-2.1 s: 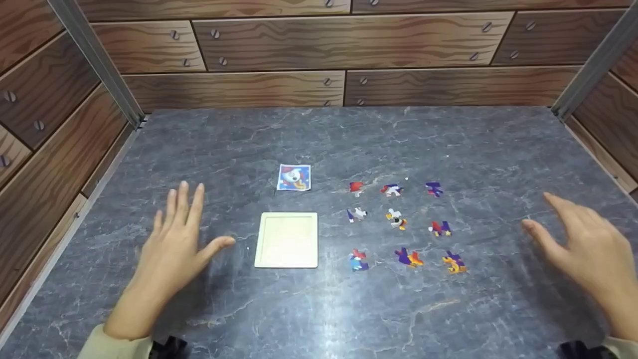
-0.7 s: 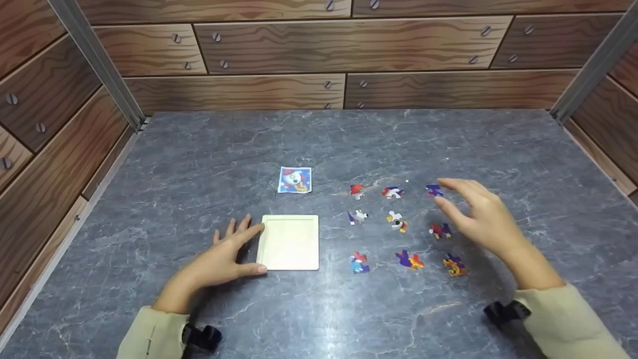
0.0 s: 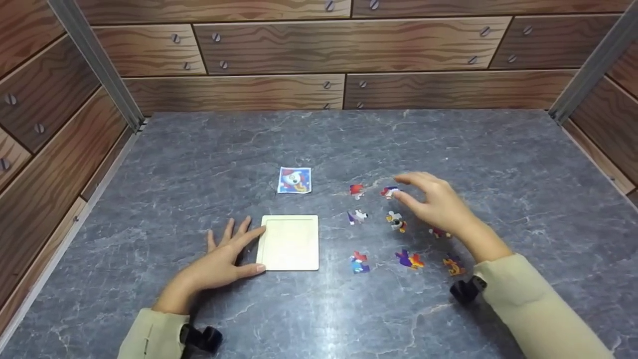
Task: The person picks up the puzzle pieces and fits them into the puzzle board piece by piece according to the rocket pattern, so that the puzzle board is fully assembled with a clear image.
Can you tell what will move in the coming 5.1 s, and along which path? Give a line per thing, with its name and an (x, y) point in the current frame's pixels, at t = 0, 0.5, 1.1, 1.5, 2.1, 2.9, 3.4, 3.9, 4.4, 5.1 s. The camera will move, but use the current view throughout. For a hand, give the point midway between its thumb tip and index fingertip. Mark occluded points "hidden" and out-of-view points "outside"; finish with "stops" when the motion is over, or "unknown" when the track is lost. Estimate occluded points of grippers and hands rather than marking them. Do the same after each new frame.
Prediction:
red corner puzzle piece: (356, 190) (356, 190) (356, 190) (356, 190) (354, 190) (349, 189) (334, 191) (307, 203) (286, 217) (276, 228)
right hand: (400, 191) (379, 192) (370, 193) (368, 195) (367, 198) (363, 195) (349, 199) (322, 211) (303, 223) (294, 232)

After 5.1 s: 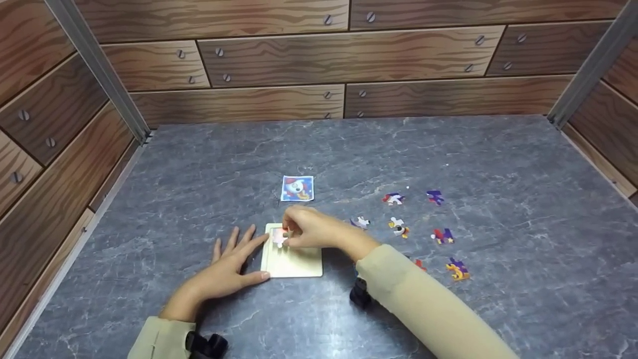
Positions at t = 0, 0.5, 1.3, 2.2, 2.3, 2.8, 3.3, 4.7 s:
right hand: (298, 239) (295, 238) (299, 231) (363, 204) (372, 202) (400, 198) (407, 200) (406, 205)

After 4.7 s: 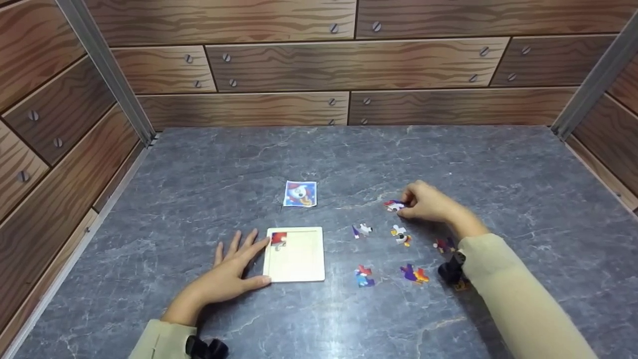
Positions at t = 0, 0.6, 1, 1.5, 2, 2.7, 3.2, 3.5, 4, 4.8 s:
red, white and purple puzzle piece: (394, 205) (390, 204) (381, 207) (359, 213) (332, 221) (303, 229) (293, 236) stops
right hand: (408, 213) (403, 212) (395, 216) (374, 220) (347, 228) (320, 235) (311, 242) (312, 243) (311, 243) (305, 245)

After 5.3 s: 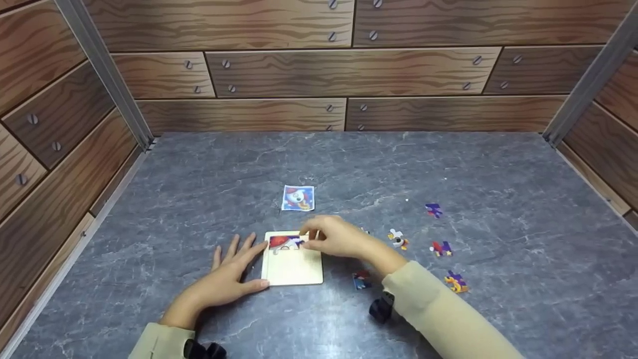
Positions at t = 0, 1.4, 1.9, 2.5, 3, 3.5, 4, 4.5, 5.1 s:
right hand: (312, 244) (385, 227) (422, 223) (444, 216) stops

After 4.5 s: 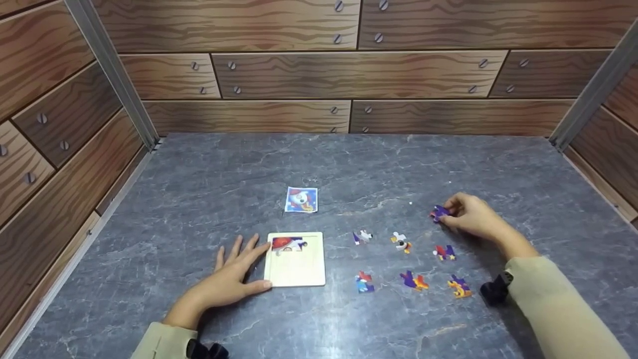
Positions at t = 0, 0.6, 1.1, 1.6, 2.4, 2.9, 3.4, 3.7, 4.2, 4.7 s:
purple corner puzzle piece: (440, 213) (438, 212) (431, 212) (415, 212) (366, 221) (333, 226) (316, 237) (315, 241) (311, 245) (310, 245)
right hand: (448, 218) (444, 217) (436, 219) (423, 220) (375, 229) (344, 233) (327, 242) (325, 246) stops

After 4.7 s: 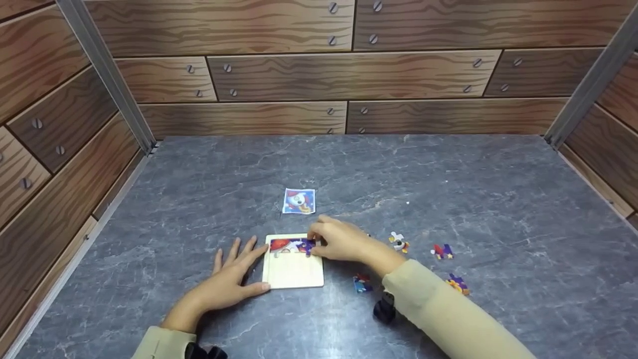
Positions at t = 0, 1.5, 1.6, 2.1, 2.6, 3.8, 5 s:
white puzzle piece with purple edge: (359, 237) (359, 237) (359, 237) (359, 237) (360, 238) (357, 238) (337, 242)
right hand: (320, 250) (365, 237) (369, 238) (371, 241) (369, 244) (368, 242) (347, 250)

